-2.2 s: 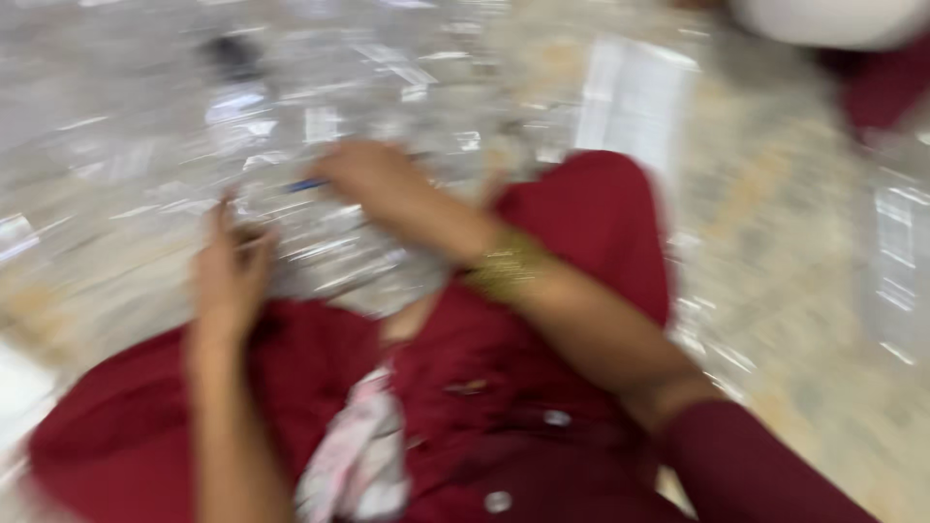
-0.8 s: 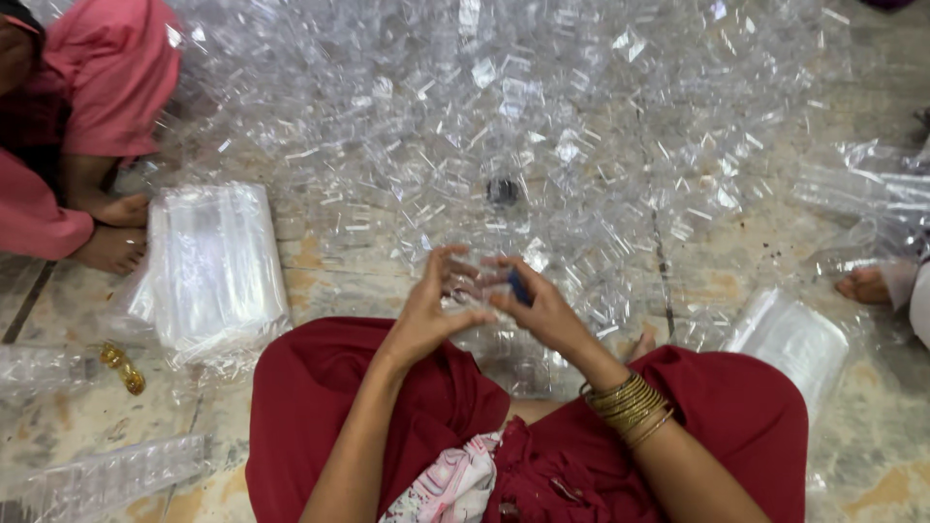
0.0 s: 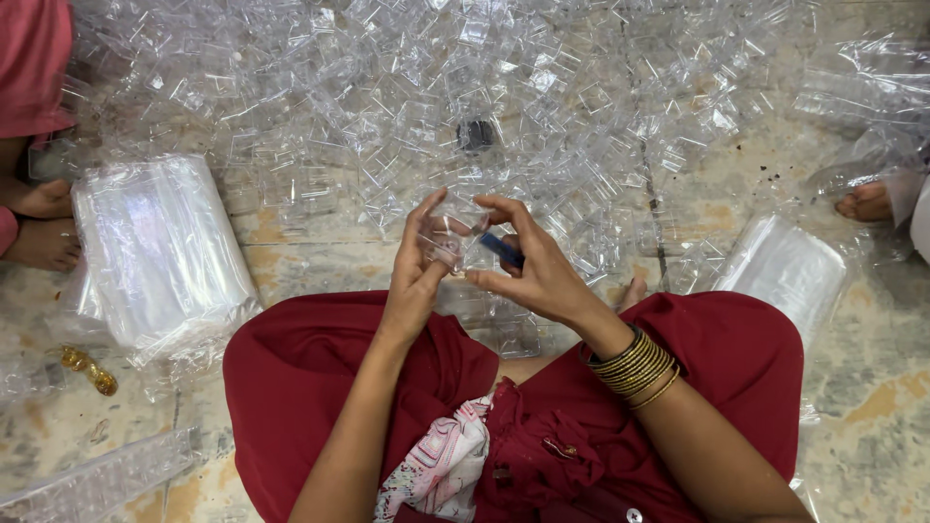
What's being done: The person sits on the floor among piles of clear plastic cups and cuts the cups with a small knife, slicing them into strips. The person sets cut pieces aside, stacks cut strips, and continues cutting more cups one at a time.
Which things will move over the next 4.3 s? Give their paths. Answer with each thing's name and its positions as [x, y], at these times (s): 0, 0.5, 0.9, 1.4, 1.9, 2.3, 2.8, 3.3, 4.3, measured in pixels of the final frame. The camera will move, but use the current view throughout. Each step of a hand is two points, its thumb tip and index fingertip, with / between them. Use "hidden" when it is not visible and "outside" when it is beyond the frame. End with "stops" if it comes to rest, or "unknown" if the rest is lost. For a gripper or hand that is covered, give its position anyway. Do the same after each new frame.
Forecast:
blue utility knife: [503, 250] [509, 239] [527, 281] [516, 271] [508, 263] [502, 258] [486, 282] [494, 295] [470, 218]
clear square plastic cup: [455, 232] [460, 241] [430, 308] outside outside outside [137, 461] stops
left hand: [452, 260]/[443, 190] [469, 265]/[447, 207] [399, 378]/[365, 322] outside outside outside outside outside [366, 223]/[396, 235]
right hand: [471, 277]/[481, 201] [486, 246]/[479, 242] [514, 301]/[496, 261] unknown

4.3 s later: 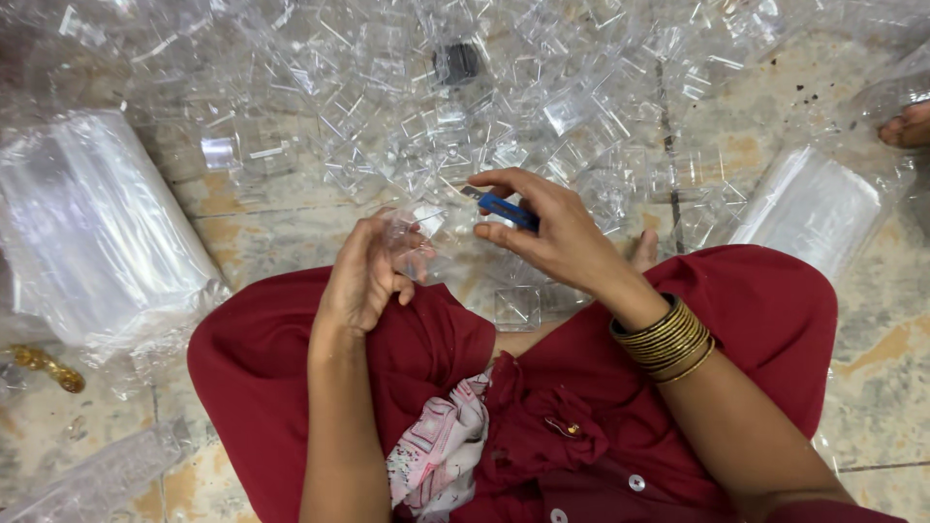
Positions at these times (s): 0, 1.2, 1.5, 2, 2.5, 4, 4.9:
blue utility knife: [509, 211] [530, 226] [538, 231] [504, 242] [515, 245] [503, 258] [496, 277]
clear square plastic cup: [413, 240] [452, 273] [447, 280] [457, 263] [462, 268] [455, 264] [467, 247]
left hand: [377, 215]/[413, 225] [438, 255]/[453, 260] [441, 252]/[457, 248] [426, 249]/[457, 229] [434, 252]/[464, 229] [436, 256]/[443, 239] [406, 237]/[433, 267]
right hand: [480, 232]/[476, 183] [501, 230]/[506, 259] [503, 241]/[503, 236] [473, 290]/[473, 230] [478, 265]/[491, 260] [485, 257]/[474, 212] [499, 220]/[458, 237]

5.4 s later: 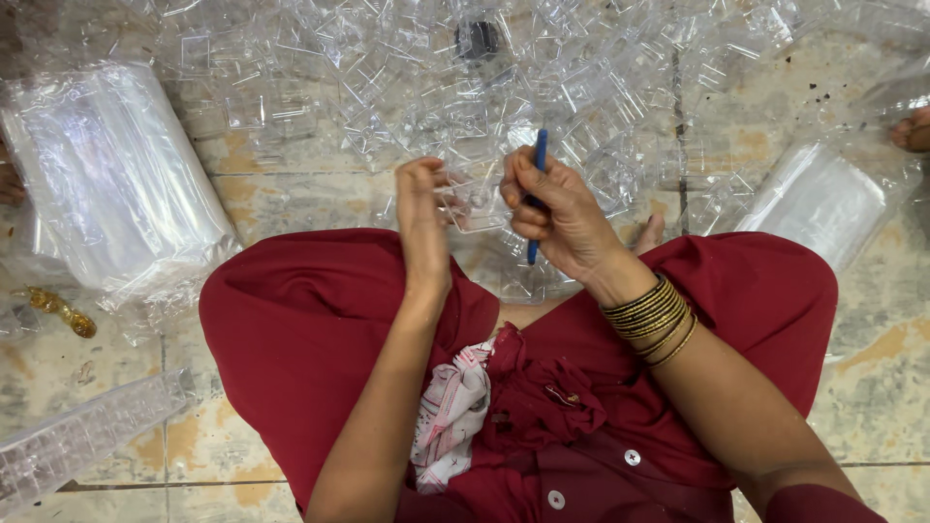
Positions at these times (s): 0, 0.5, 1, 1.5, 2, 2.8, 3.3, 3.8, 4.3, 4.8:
blue utility knife: [538, 192] [504, 230] [548, 206] [522, 182] [517, 201] [511, 219] [493, 229] [491, 241] [483, 271] [521, 219]
clear square plastic cup: [468, 200] [451, 207] [485, 224] [445, 220] [458, 232] [454, 237] [421, 246] [421, 246] [421, 244] [464, 252]
left hand: [415, 169]/[438, 167] [413, 169]/[445, 175] [454, 177]/[478, 193] [422, 180]/[444, 186] [434, 182]/[457, 197] [431, 189]/[452, 204] [354, 222]/[380, 212] [344, 232]/[367, 220] [347, 224]/[371, 212] [435, 189]/[454, 209]
right hand: [527, 163]/[516, 173] [481, 233]/[466, 210] [505, 207]/[500, 178] [521, 193]/[507, 173] [491, 280]/[513, 197] [485, 277]/[527, 227] [460, 290]/[502, 242] [458, 292]/[505, 255] [458, 290]/[498, 273] [492, 292]/[537, 231]

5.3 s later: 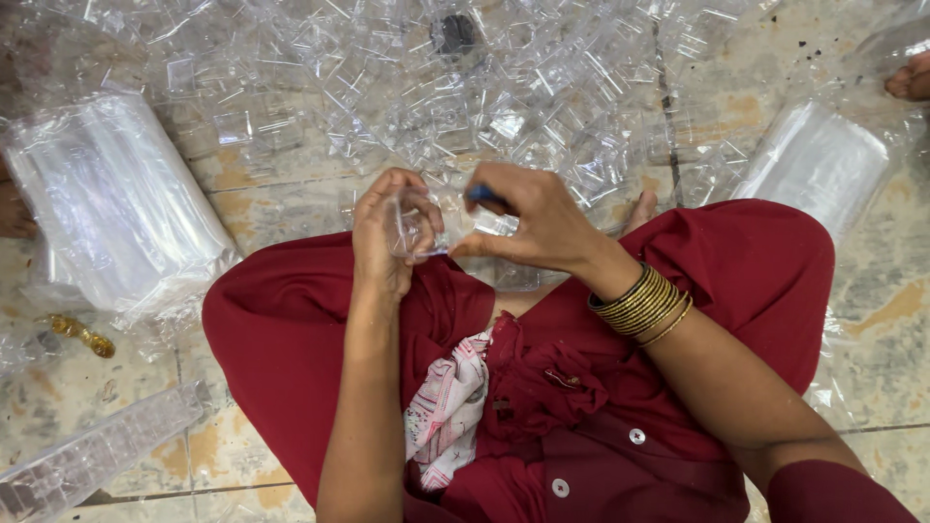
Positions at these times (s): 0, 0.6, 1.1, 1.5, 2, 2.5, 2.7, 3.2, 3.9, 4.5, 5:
blue utility knife: [484, 195] [508, 171] [476, 183] [485, 211] [517, 167] [489, 181] [484, 183] [492, 190] [493, 201] [484, 201] [498, 212]
left hand: [399, 171]/[424, 189] [396, 171]/[434, 187] [388, 175]/[420, 192] [394, 176]/[425, 197] [396, 173]/[434, 176] [391, 176]/[421, 187] [392, 175]/[422, 189] [390, 178]/[417, 191] [368, 182]/[399, 206] [389, 186]/[415, 197] [383, 185]/[428, 214]
right hand: [454, 247]/[479, 204] [473, 187]/[484, 180] [446, 253]/[486, 195] [455, 240]/[485, 215] [479, 176]/[490, 196] [461, 262]/[490, 195] [456, 257]/[495, 198] [464, 259]/[509, 205] [451, 258]/[494, 210] [456, 268]/[501, 218] [461, 253]/[478, 225]

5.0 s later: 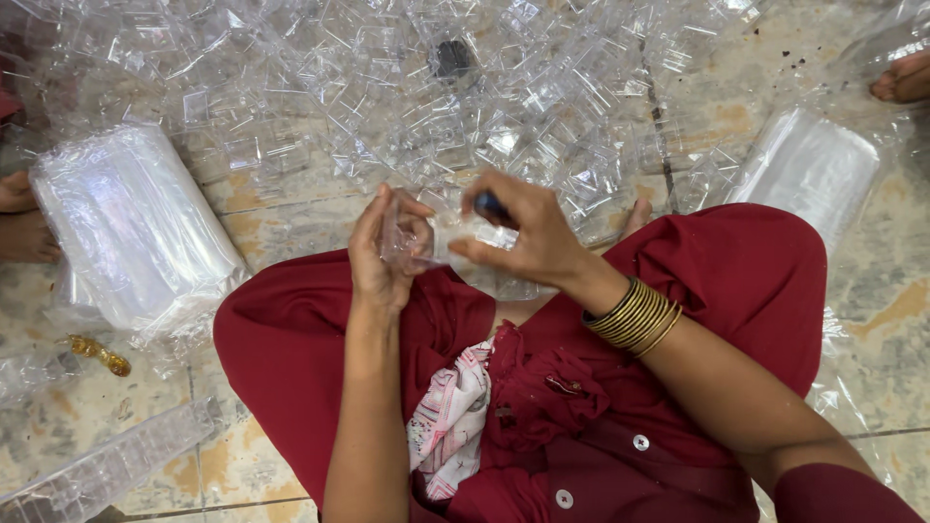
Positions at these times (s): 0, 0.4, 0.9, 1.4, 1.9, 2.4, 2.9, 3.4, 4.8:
blue utility knife: [491, 206] [508, 188] [490, 181] [486, 233] [503, 198] [517, 185] [507, 187] [481, 201] [505, 214]
clear square plastic cup: [418, 230] [432, 220] [424, 217] [424, 223] [460, 244] [438, 226] [434, 230] [438, 241] [441, 247]
left hand: [382, 187]/[426, 214] [391, 186]/[428, 189] [390, 184]/[421, 200] [386, 192]/[417, 214] [436, 201]/[453, 231] [409, 189]/[448, 199] [393, 190]/[430, 201] [413, 198]/[437, 222] [443, 267]/[405, 217]
right hand: [456, 247]/[473, 220] [471, 199]/[481, 204] [461, 235]/[477, 190] [453, 260]/[494, 235] [473, 218]/[470, 197] [492, 201]/[497, 197] [483, 207]/[477, 205] [468, 273]/[483, 205] [487, 270]/[512, 250]

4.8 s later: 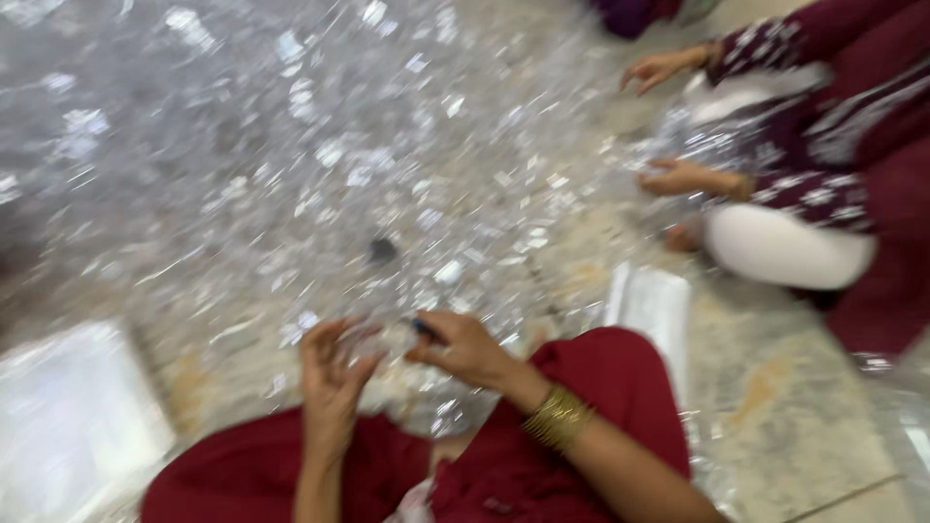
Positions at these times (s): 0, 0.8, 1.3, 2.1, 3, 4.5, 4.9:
blue utility knife: [427, 331] [422, 337] [402, 407] [429, 329] stops
clear square plastic cup: [371, 343] [371, 353] [316, 406] outside outside outside outside
left hand: [373, 360]/[342, 324] [382, 351]/[357, 329] [345, 420]/[270, 405] outside outside outside outside
right hand: [407, 353]/[427, 340] [405, 351]/[406, 335] [393, 400]/[374, 356] outside outside outside outside

